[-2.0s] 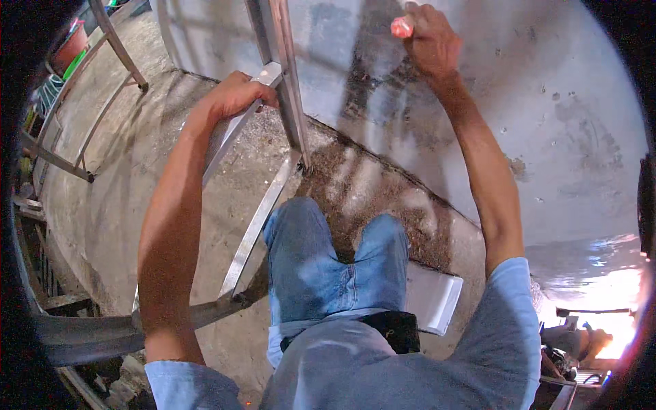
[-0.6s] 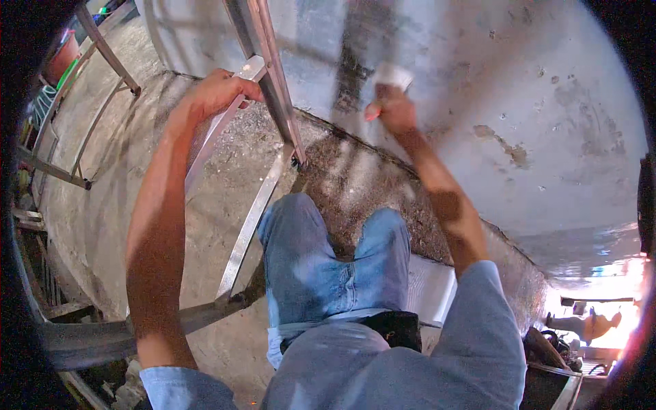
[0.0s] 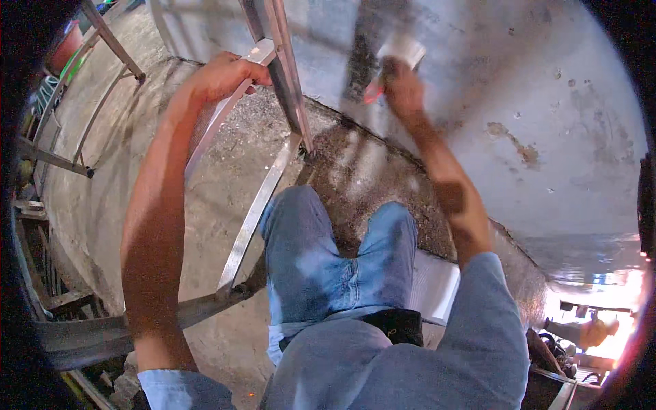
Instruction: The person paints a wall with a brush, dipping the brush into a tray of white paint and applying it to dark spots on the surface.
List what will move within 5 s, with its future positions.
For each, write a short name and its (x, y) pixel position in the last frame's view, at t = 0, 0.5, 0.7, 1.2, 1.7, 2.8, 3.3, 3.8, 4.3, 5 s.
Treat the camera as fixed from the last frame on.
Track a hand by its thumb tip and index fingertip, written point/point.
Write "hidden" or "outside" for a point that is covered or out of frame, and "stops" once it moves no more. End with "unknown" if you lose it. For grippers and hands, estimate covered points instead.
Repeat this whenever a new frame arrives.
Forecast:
paint brush with orange-tipped handle: (393, 65) (369, 36) (353, 107) (465, 234) (454, 304) (451, 308) (447, 301) (446, 289) (457, 296) (419, 167)
left hand: (271, 76)/(260, 81) (272, 75)/(263, 80) (269, 81)/(260, 85) (243, 62)/(247, 64) (210, 49)/(215, 55) unknown
right hand: (388, 76)/(389, 63) (367, 50)/(368, 36) (358, 102)/(356, 94) (465, 237)/(463, 237) (455, 301)/(452, 305) (449, 305)/(448, 307) (444, 299)/(446, 300) (450, 290)/(448, 289) (456, 292)/(457, 288) (410, 168)/(415, 160)

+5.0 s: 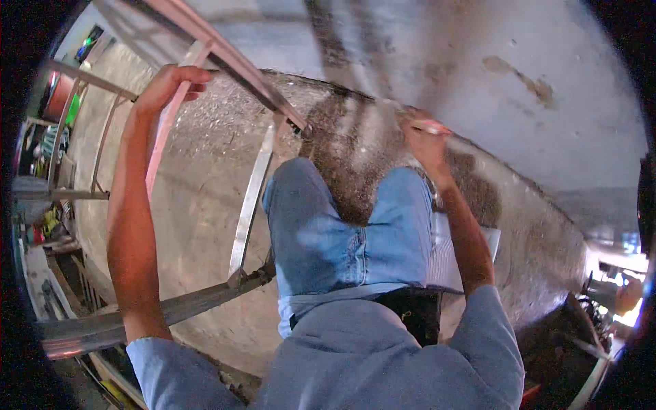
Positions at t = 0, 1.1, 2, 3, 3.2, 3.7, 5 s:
paint brush with orange-tipped handle: (414, 121) (321, 71) outside (325, 51) (324, 86) (336, 42) (350, 42)
left hand: (203, 76)/(206, 78) (223, 68)/(218, 75) (210, 77)/(209, 83) stops
right hand: (404, 124)/(409, 115) (328, 76)/(327, 67) outside (323, 54)/(316, 44) (325, 86)/(323, 78) (332, 50)/(330, 38) (345, 51)/(342, 35)

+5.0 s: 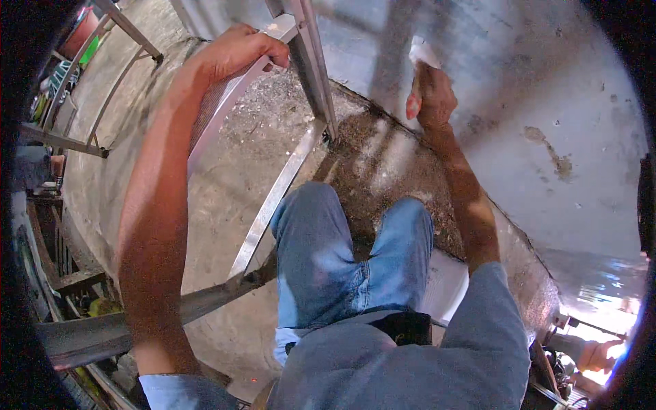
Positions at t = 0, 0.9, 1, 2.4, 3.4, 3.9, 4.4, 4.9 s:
paint brush with orange-tipped handle: (420, 74) (461, 68) (436, 96) (467, 305) (484, 281) (460, 135) (452, 94) (440, 90)
left hand: (280, 59)/(273, 65) (284, 56)/(274, 60) (281, 58)/(273, 62) (213, 25)/(216, 29) (255, 44)/(257, 51) (272, 55)/(276, 62) (289, 53)/(290, 63) (286, 56)/(287, 63)
right hand: (412, 81)/(415, 65) (458, 84)/(460, 66) (435, 108)/(435, 91) (468, 301)/(464, 306) (489, 287)/(488, 278) (457, 139)/(461, 130) (450, 108)/(456, 92) (440, 98)/(441, 83)

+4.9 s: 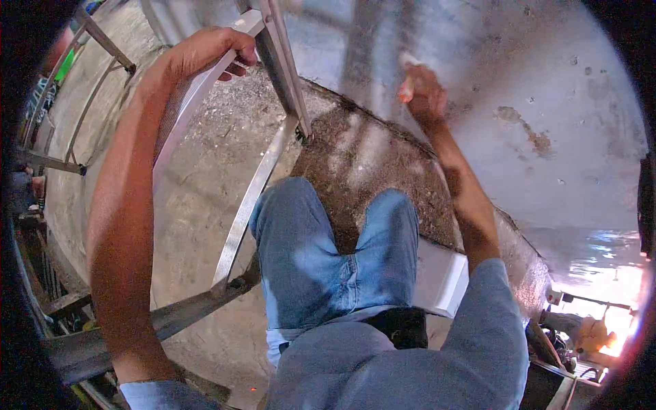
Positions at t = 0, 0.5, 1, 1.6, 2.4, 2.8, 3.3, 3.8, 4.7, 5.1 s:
paint brush with orange-tipped handle: (408, 76) (368, 111) (354, 106) (353, 87) (395, 57) (431, 46) (382, 121) (455, 196) (457, 287) (453, 296)
left hand: (251, 50)/(252, 59) (259, 48)/(258, 58) (260, 48)/(253, 58) (260, 49)/(258, 56) (252, 55)/(246, 64) (247, 53)/(246, 61) (243, 53)/(248, 60) (231, 51)/(236, 59) (171, 30)/(173, 36) (186, 36)/(189, 42)
right hand: (408, 85)/(408, 69) (368, 115)/(366, 104) (356, 107)/(358, 96) (362, 89)/(362, 81) (392, 69)/(391, 53) (422, 65)/(423, 46) (380, 125)/(381, 114) (448, 197)/(457, 193) (457, 283)/(456, 285) (454, 291)/(453, 291)

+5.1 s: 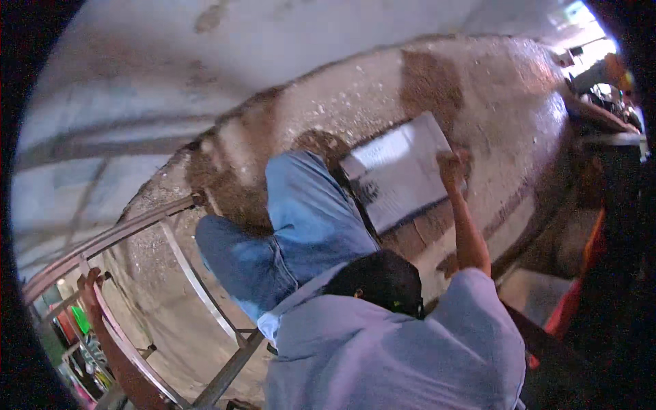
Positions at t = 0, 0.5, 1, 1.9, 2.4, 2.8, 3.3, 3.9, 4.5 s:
paint brush with orange-tipped handle: (450, 159) (417, 137) (239, 44) (211, 35) (213, 39) (243, 114) (323, 82) (453, 157) (441, 155)
left hand: (91, 276)/(95, 271) (95, 274)/(99, 276) (96, 270)/(100, 272) (95, 269)/(99, 271) (95, 267)/(99, 271) (94, 269)/(98, 272) (93, 263)/(100, 260) (89, 276)/(96, 271) (84, 274)/(91, 269)
right hand: (444, 154)/(445, 153) (419, 142)/(418, 138) (242, 47)/(237, 33) (220, 42)/(200, 32) (217, 48)/(202, 40) (241, 112)/(229, 103) (319, 91)/(319, 84) (444, 156)/(449, 155) (435, 154)/(444, 150)

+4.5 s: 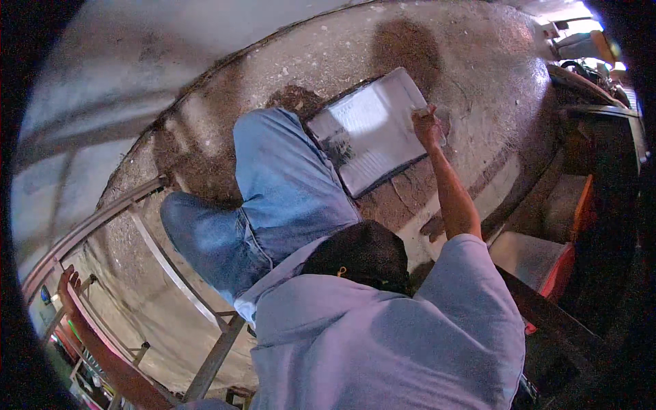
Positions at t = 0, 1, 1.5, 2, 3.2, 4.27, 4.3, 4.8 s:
paint brush with orange-tipped handle: (425, 114) (415, 115) (241, 66) (173, 92) (164, 103) (170, 121) (173, 116) (134, 97)
left hand: (63, 273)/(70, 266) (64, 280)/(70, 270) (69, 268)/(74, 259) (68, 262)/(75, 259) (68, 263)/(76, 254) (76, 260)/(77, 253) (76, 254)/(78, 248) (79, 261)/(80, 259)
right hand: (418, 112)/(428, 109) (422, 122)/(418, 116) (239, 76)/(241, 64) (180, 97)/(167, 95) (169, 104)/(157, 103) (172, 115)/(159, 111) (176, 112)/(163, 109) (147, 102)/(129, 106)

